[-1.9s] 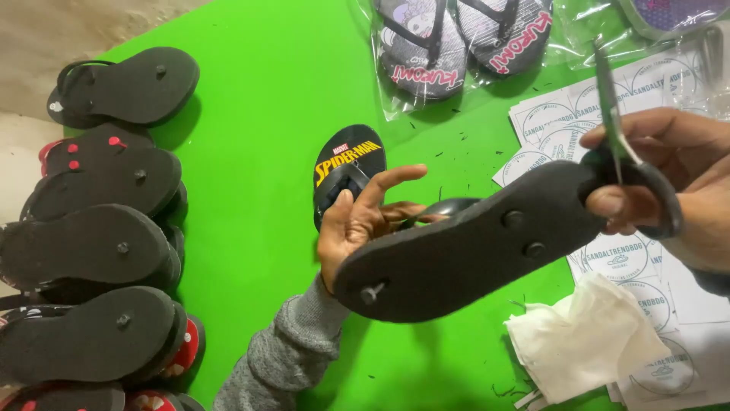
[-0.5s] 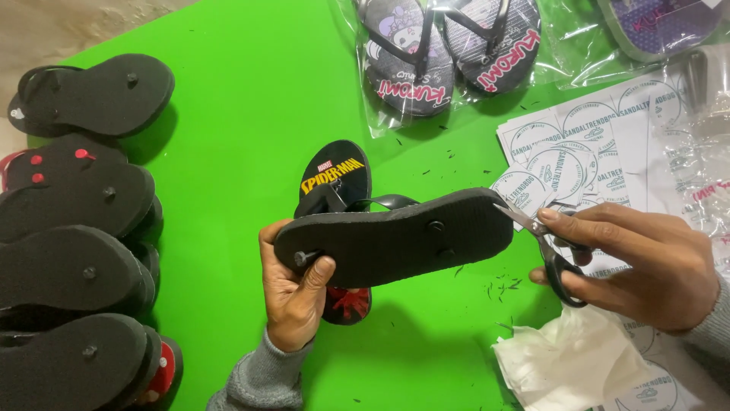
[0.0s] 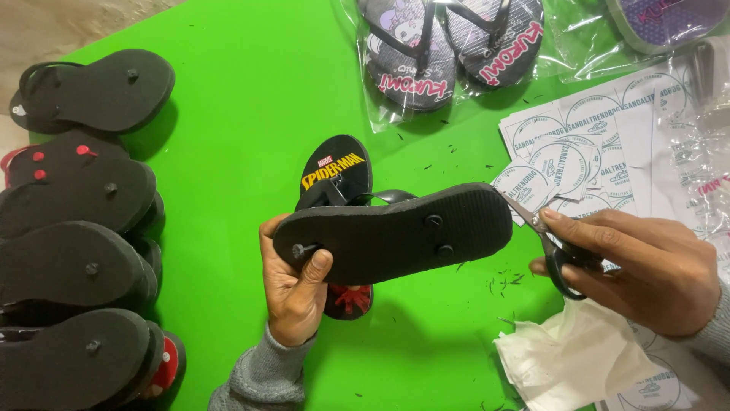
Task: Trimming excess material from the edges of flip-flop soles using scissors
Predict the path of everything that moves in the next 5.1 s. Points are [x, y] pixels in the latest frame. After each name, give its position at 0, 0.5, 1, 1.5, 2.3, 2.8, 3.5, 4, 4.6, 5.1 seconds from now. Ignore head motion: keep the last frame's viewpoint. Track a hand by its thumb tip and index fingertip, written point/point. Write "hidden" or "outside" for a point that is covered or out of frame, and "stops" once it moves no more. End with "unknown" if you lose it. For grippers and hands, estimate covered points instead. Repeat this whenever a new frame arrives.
black Spider-Man flip-flop: [391, 237] [393, 240] [386, 241] [382, 242] [381, 242] [382, 243] [380, 245] [379, 249] [378, 248] [408, 237]
black-handled scissors: [541, 228] [543, 225] [541, 231] [529, 232] [533, 237] [532, 234] [526, 247] [528, 250] [523, 251] [534, 231]
left hand: [324, 251]/[296, 221] [327, 254]/[298, 223] [322, 249]/[291, 217] [321, 247]/[293, 213] [323, 245]/[294, 210] [324, 244]/[298, 210] [318, 242]/[296, 217] [318, 240]/[299, 216] [320, 240]/[300, 215] [343, 226]/[330, 186]
right hand: [545, 268]/[549, 217] [563, 269]/[546, 209] [565, 274]/[544, 222] [552, 260]/[532, 217] [550, 267]/[532, 226] [557, 254]/[536, 223] [545, 274]/[527, 234] [554, 271]/[531, 236] [545, 276]/[527, 240] [540, 269]/[531, 213]

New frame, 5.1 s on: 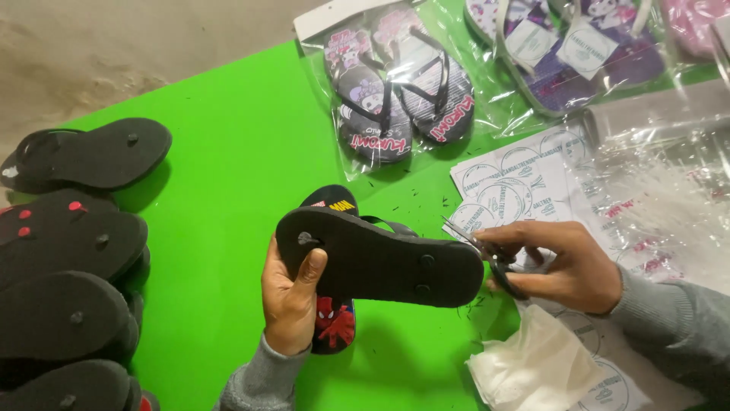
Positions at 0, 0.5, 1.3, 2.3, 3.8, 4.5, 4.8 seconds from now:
black Spider-Man flip-flop: [379, 261] [380, 261] [353, 254] [358, 258] stops
black-handled scissors: [485, 251] [482, 261] [485, 257] [481, 265] [473, 274] stops
left hand: [320, 253]/[308, 219] [334, 258]/[317, 219] [302, 249]/[284, 213] [310, 253]/[292, 217] [317, 256]/[305, 223] stops
right hand: [493, 284]/[481, 236] [488, 285]/[471, 244] [500, 282]/[485, 246] [502, 288]/[481, 252] [491, 287]/[476, 259] [483, 287]/[468, 260] [491, 286]/[475, 259]

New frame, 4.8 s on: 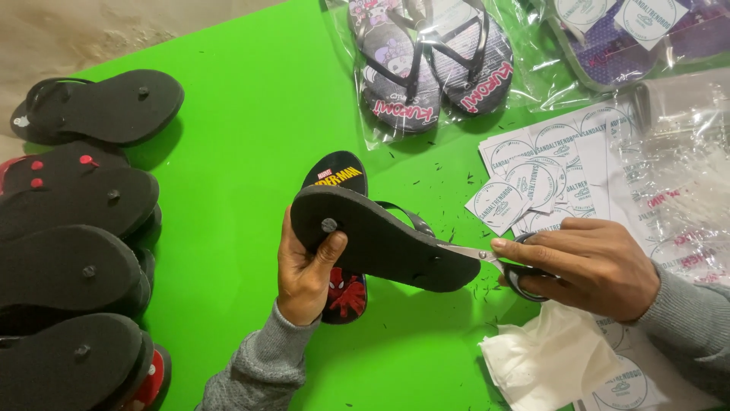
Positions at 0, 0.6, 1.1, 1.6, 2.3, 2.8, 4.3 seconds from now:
black-handled scissors: [494, 258] [493, 256] [495, 250] [495, 251] [490, 254] [488, 251] [491, 242]
left hand: [339, 236]/[326, 201] [340, 236]/[328, 203] [341, 236]/[329, 202] [342, 235]/[330, 202] [343, 237]/[330, 203] [352, 240]/[337, 207] [363, 242]/[331, 208]
right hand: [515, 273]/[500, 245] [512, 271]/[496, 243] [511, 273]/[496, 238] [516, 263]/[498, 239] [503, 275]/[492, 240] [512, 267]/[495, 237] [515, 266]/[494, 230]

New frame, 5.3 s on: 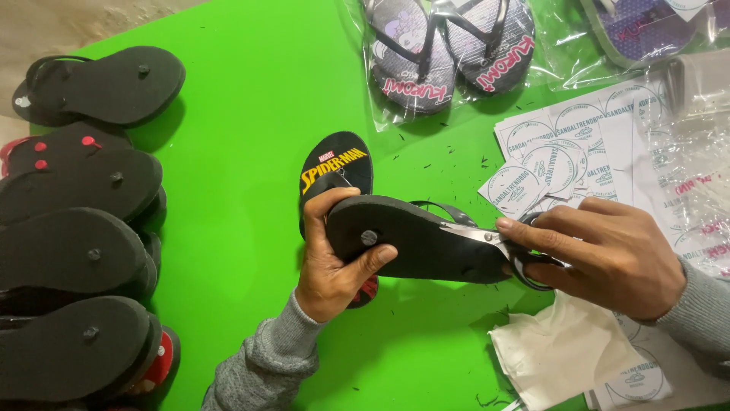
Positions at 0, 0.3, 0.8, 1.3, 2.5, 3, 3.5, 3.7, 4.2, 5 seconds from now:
black Spider-Man flip-flop: [417, 241] [418, 240] [420, 243] [417, 231] [417, 213] [430, 220] [460, 215] [467, 200] [462, 206] [450, 244]
black-handled scissors: [501, 240] [501, 237] [507, 242] [539, 225] [534, 282] [573, 208] [601, 181] [622, 166] [600, 190] [570, 240]
left hand: [390, 251]/[353, 196] [390, 250]/[352, 196] [387, 251]/[352, 206] [353, 239]/[339, 225] [345, 226]/[339, 229] [353, 255]/[345, 257] [372, 235]/[340, 197] [321, 226]/[357, 197] [367, 236]/[355, 192] [385, 251]/[374, 231]
right hand: [525, 258]/[508, 223] [527, 253]/[509, 223] [532, 256]/[514, 225] [563, 257]/[538, 208] [573, 296]/[534, 262] [560, 246]/[557, 180] [567, 225]/[583, 178] [578, 208]/[599, 166] [565, 235]/[587, 186] [557, 251]/[562, 226]

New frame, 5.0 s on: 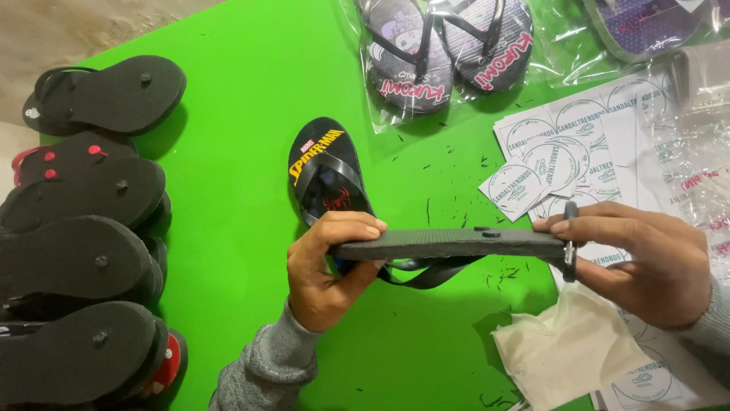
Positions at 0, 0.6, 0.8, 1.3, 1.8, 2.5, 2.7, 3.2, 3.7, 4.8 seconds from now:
black Spider-Man flip-flop: [447, 245] [395, 224] [396, 224] [395, 226] [395, 226] [410, 231] [433, 247] [420, 233] [387, 220] [388, 222]
black-handled scissors: [569, 240] [536, 242] [523, 245] [521, 253] [523, 255] [538, 239] [555, 214] [543, 221] [519, 246] [514, 252]
left hand: [381, 254]/[370, 234] [347, 231]/[337, 232] [346, 233]/[339, 233] [342, 230]/[334, 233] [339, 232]/[334, 235] [348, 249]/[349, 249] [385, 277]/[380, 266] [425, 253]/[443, 234] [386, 235]/[409, 220] [386, 232]/[412, 222]
right hand: [556, 251]/[560, 225] [540, 269]/[537, 223] [540, 264]/[529, 227] [543, 263]/[523, 231] [550, 273]/[527, 234] [535, 283]/[529, 220] [540, 257]/[537, 213] [533, 264]/[529, 204] [541, 265]/[525, 225] [548, 275]/[519, 232]

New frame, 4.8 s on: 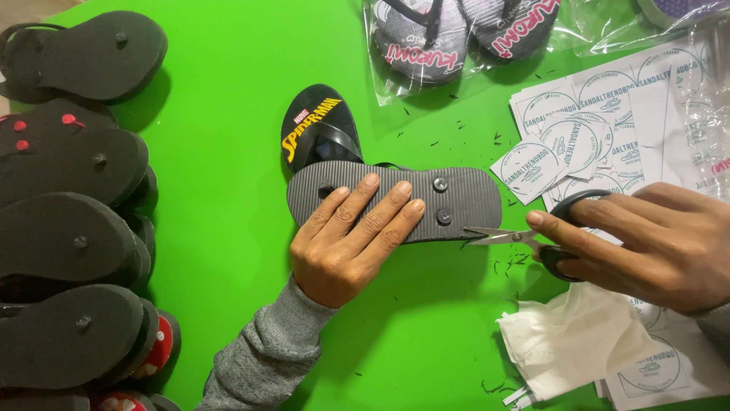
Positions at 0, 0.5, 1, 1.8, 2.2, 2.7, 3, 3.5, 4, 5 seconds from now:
black-handled scissors: [528, 236] [529, 233] [526, 239] [523, 239] [519, 239] [514, 240] [516, 235] [514, 239] [505, 240] [502, 241]
left hand: [391, 214]/[419, 204] [393, 216]/[423, 203] [391, 214]/[424, 205] [388, 214]/[425, 204] [391, 213]/[425, 204] [390, 214]/[425, 205] [389, 214]/[425, 206] [389, 214]/[427, 206] [392, 215]/[427, 206] [391, 211]/[404, 196]
right hand: [562, 262]/[535, 216] [561, 255]/[537, 214] [558, 253]/[532, 216] [555, 247]/[528, 220] [538, 253]/[519, 221] [543, 241]/[518, 221] [544, 254]/[520, 218] [539, 249]/[518, 221] [533, 240]/[509, 222] [529, 243]/[505, 224]

